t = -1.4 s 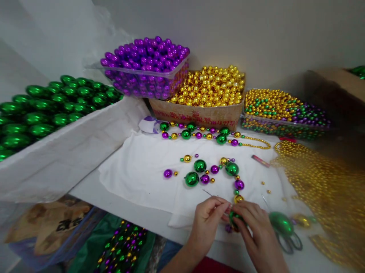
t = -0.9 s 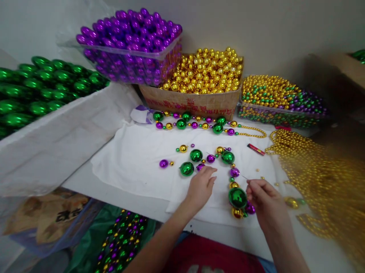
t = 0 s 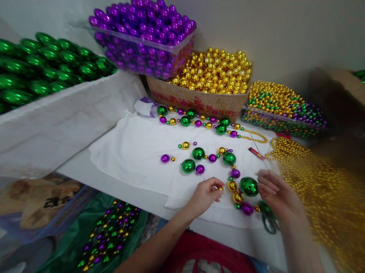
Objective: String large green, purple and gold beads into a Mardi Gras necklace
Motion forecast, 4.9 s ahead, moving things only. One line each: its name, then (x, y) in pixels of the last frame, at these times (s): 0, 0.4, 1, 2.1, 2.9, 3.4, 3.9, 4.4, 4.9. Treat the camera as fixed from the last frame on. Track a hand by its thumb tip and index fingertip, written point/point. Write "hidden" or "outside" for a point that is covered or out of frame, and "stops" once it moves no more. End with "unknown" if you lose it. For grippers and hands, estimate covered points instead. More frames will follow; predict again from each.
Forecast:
long beading needle: (258, 150) (238, 186) (227, 193) (194, 183) (220, 194) (241, 188) (252, 186) (232, 193) (227, 194)
large green bead: (249, 187) (254, 199) (242, 208) (224, 194) (219, 201) (249, 205) (261, 209) (253, 212) (241, 208)
small gold bead: (220, 189) (210, 183) (209, 182) (221, 193) (245, 202) (263, 209) (275, 212) (263, 214) hidden
medium purple bead: (212, 158) (212, 158) (212, 158) (212, 158) (212, 158) (212, 158) (216, 166) (207, 179) (207, 180)
partly strung bead necklace: (257, 209) (246, 206) (276, 210) (267, 211) (265, 210) (265, 205) (277, 207) (262, 212) (277, 210)
left hand: (224, 193)/(225, 188) (210, 183)/(211, 180) (207, 181)/(207, 181) (221, 191)/(222, 192) (211, 188)/(213, 192) (215, 176)/(219, 171) (217, 170)/(218, 161) (207, 185)/(206, 174) (208, 186)/(205, 174)
right hand: (268, 174)/(271, 176) (267, 193)/(271, 197) (251, 207)/(247, 207) (226, 201)/(224, 183) (228, 199)/(226, 201) (274, 202)/(275, 210) (288, 204)/(288, 211) (268, 221)/(268, 217) (245, 217)/(239, 214)

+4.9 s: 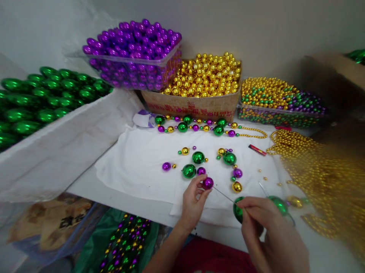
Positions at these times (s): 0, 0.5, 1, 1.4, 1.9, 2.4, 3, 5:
long beading needle: (225, 196) (222, 196) (218, 192) (208, 181) (187, 182) (191, 187) (257, 163) hidden
large green bead: (240, 209) (232, 207) (226, 206) (222, 205) (221, 203) (220, 204) (224, 213) (238, 207)
medium purple bead: (208, 183) (208, 185) (208, 184) (228, 188) (224, 192) (236, 210) (233, 208) (221, 213)
partly strung bead necklace: (276, 206) (280, 205) (277, 203) (275, 207) (273, 210) (272, 206) (288, 201) (265, 202)
left hand: (210, 189)/(206, 177) (210, 191)/(206, 179) (210, 191)/(207, 179) (220, 204)/(226, 193) (214, 190)/(217, 193) (214, 201)/(218, 204) (242, 224)/(240, 197) (236, 179)/(235, 178)
right hand: (245, 217)/(238, 215) (235, 213)/(228, 213) (226, 208)/(219, 207) (239, 193)/(236, 198) (235, 199)/(228, 195) (227, 209)/(224, 213) (243, 187)/(240, 190) unknown

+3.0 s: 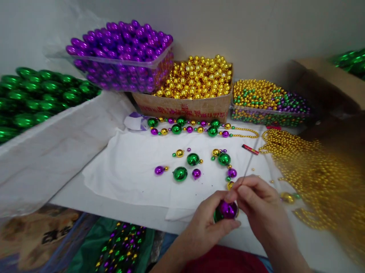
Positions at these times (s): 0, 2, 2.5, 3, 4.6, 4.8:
long beading needle: (249, 163) hidden hidden (255, 178) hidden (222, 196)
large green bead: (220, 215) (235, 208) stops
medium purple bead: (228, 209) (217, 214) stops
small green bead: (228, 179) hidden (220, 181) (202, 185) (199, 189) (202, 189)
partly strung bead necklace: (279, 199) (258, 201) stops
left hand: (238, 224)/(235, 198) (231, 180)/(230, 179) (222, 182)/(223, 180) (204, 184)/(206, 184) (199, 189)/(202, 187) (201, 189)/(203, 187)

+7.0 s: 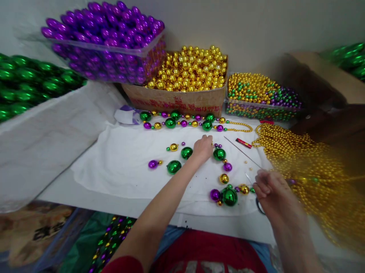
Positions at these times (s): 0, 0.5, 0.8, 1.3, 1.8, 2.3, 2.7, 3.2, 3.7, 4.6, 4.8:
long beading needle: (243, 152) (205, 137) (213, 181) (219, 192) (213, 202) (206, 200) (205, 197) (205, 194) (200, 172) (187, 178) (183, 175)
medium gold bead: (202, 157) (191, 174) (183, 181) (192, 185) (191, 186) (195, 187) (195, 187) (195, 188) (211, 186) (210, 192) (207, 182)
left hand: (213, 146)/(213, 142) (195, 174)/(194, 167) (188, 183)/(188, 175) (199, 191)/(195, 178) (199, 191)/(195, 177) (202, 194)/(197, 179) (202, 194)/(197, 180) (202, 193)/(197, 178) (199, 187)/(198, 175) (198, 179)/(199, 182) (200, 177)/(201, 180)
right hand: (271, 176)/(273, 179) (236, 155)/(237, 164) (240, 176)/(245, 183) (254, 203)/(251, 200) (247, 226)/(241, 220) (219, 219)/(211, 217) (219, 211)/(211, 213) (210, 207)/(203, 204) (222, 189)/(219, 194) (211, 187)/(210, 191) (219, 182)/(219, 185)

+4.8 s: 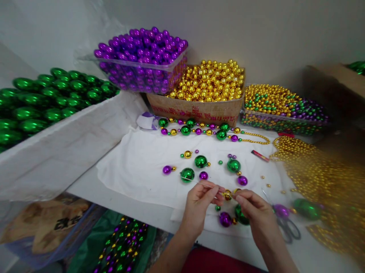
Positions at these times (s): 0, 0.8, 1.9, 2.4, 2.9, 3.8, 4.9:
long beading needle: (200, 184) hidden (241, 178) (235, 197) (232, 200) (215, 192) (237, 192)
medium gold bead: (228, 196) (229, 206) (229, 206) (229, 206) (229, 206) hidden hidden
small purple bead: (197, 152) (197, 152) (204, 166) (208, 183) (208, 184) (220, 195) hidden
partly strung bead necklace: (274, 209) (270, 213) (270, 213) (270, 213) (270, 213) (270, 213) (266, 207)
left hand: (218, 189)/(218, 191) (171, 160)/(175, 160) (203, 161)/(204, 162) (205, 183)/(206, 179) (205, 183)/(206, 181) (218, 194)/(215, 191) (236, 205)/(236, 198)

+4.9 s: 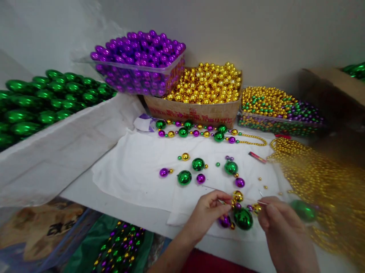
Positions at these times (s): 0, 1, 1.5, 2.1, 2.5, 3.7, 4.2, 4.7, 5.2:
long beading needle: (234, 195) (248, 207) (231, 216) (225, 216) (221, 211) (222, 210) (222, 210) (218, 185) (200, 189)
medium gold bead: hidden (248, 219) (239, 227) (236, 221) (229, 213) (225, 216) (223, 214) (220, 212) (218, 210)
large green bead: (231, 168) (210, 194) (207, 198) (208, 198) (209, 199) (211, 199) (211, 200) (238, 197) (218, 194)
partly strung bead necklace: (262, 209) (269, 216) (265, 223) (269, 219) (269, 220) (269, 220) (268, 219) (279, 215) (270, 217)
left hand: (233, 208)/(233, 201) (217, 204)/(211, 184) (207, 205)/(207, 190) (207, 206)/(207, 190) (209, 207)/(209, 191) (212, 207)/(209, 192) (213, 207)/(210, 192) (230, 220)/(243, 204) (206, 190)/(208, 187)
right hand: (268, 207)/(264, 208) (291, 219)/(286, 225) (271, 242)/(261, 236) (241, 241)/(233, 231) (232, 228)/(224, 223) (232, 225)/(225, 220) (229, 221)/(223, 218) (255, 205)/(253, 209) (229, 197)/(225, 200)

